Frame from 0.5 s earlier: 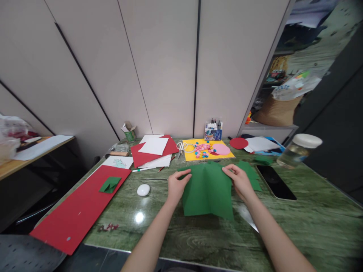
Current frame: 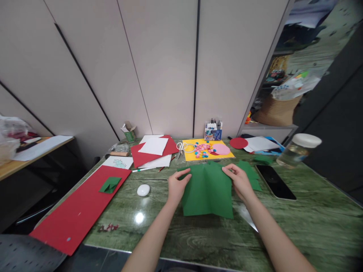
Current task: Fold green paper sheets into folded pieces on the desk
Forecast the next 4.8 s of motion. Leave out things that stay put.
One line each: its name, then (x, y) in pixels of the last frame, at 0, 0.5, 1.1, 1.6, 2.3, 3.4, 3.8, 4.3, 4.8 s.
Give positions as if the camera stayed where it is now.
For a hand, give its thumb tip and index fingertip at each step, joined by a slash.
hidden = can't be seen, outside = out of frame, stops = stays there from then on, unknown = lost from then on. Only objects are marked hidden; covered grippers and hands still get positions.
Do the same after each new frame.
green paper sheet: (206, 190) (200, 184) (202, 179) (202, 180) (196, 177) (196, 174) (193, 171) (192, 167) (192, 167)
right hand: (223, 169)/(226, 172) (220, 175)/(220, 169) (227, 166)/(228, 169) (228, 166)/(229, 167) (221, 174)/(227, 176) (227, 167)/(230, 171) (222, 173)/(224, 164) (225, 169)/(228, 170) (227, 166)/(230, 170)

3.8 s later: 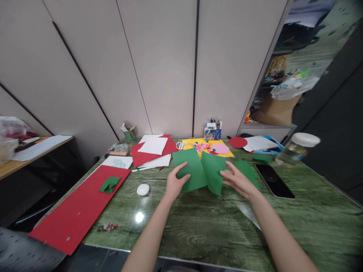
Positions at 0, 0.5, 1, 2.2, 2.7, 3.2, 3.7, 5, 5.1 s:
green paper sheet: (193, 171) (192, 166) (192, 166) (189, 162) (189, 162) (190, 165) (187, 162) (202, 169) (205, 172)
green paper half sheet: hidden hidden hidden (216, 160) (217, 159) (216, 158) (215, 155) (224, 167) (224, 167)
left hand: (189, 175)/(187, 163) (190, 177)/(188, 162) (192, 177)/(190, 165) (190, 176)/(187, 163) (190, 175)/(186, 162) (186, 173)/(187, 164) (187, 173)/(185, 162) (201, 185)/(200, 172) (204, 189)/(204, 174)
right hand: (222, 172)/(223, 163) (225, 169)/(228, 170) (227, 165)/(230, 169) (223, 169)/(225, 170) (225, 168)/(230, 172) (223, 170)/(224, 165) (224, 169)/(227, 167) (224, 166)/(215, 164) (220, 171)/(217, 160)

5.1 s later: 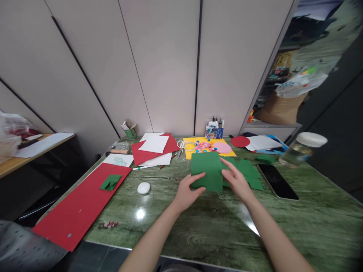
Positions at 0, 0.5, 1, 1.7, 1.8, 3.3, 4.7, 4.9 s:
green paper sheet: (206, 172) (207, 188) (201, 189) (201, 192) (201, 192) (204, 200) (205, 192) (205, 192)
left hand: (205, 188)/(206, 174) (190, 173)/(199, 169) (189, 171)/(198, 168) (197, 176)/(200, 171) (198, 177)/(201, 172) (208, 191)/(205, 180) (203, 187)/(204, 181) (203, 187)/(203, 181)
right hand: (222, 170)/(219, 159) (215, 180)/(212, 169) (212, 186)/(201, 173) (208, 198)/(197, 188) (208, 199)/(198, 189) (207, 183)/(210, 186) (217, 175)/(219, 178) (216, 175)/(219, 179)

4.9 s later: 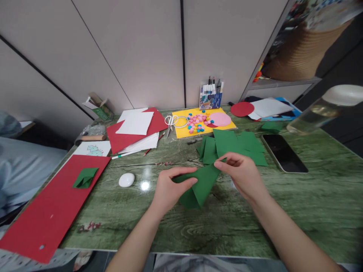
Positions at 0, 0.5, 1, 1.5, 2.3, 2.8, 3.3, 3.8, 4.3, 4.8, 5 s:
right hand: (214, 162)/(218, 165) (214, 162)/(218, 167) (220, 158)/(217, 158) (213, 163)/(220, 172) (214, 163)/(220, 172) (215, 161)/(215, 165) (217, 160)/(215, 161) (219, 158)/(217, 160) (224, 154)/(218, 158) (216, 162)/(223, 171) (216, 162)/(223, 171)

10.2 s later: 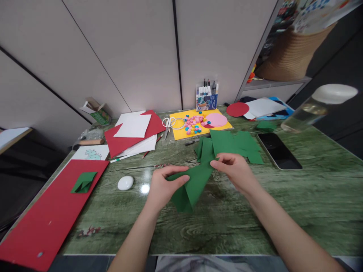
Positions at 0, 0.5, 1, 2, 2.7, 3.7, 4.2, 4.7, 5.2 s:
green paper sheet: (192, 186) (192, 184) (200, 191) (201, 193) (200, 191) (198, 186) (198, 186) (196, 188) (195, 187)
left hand: (189, 177)/(188, 170) (188, 176)/(188, 169) (195, 186)/(197, 174) (196, 186)/(203, 173) (196, 185)/(204, 176) (193, 181)/(195, 169) (193, 179)/(195, 169) (191, 177)/(193, 168) (190, 176)/(192, 167)

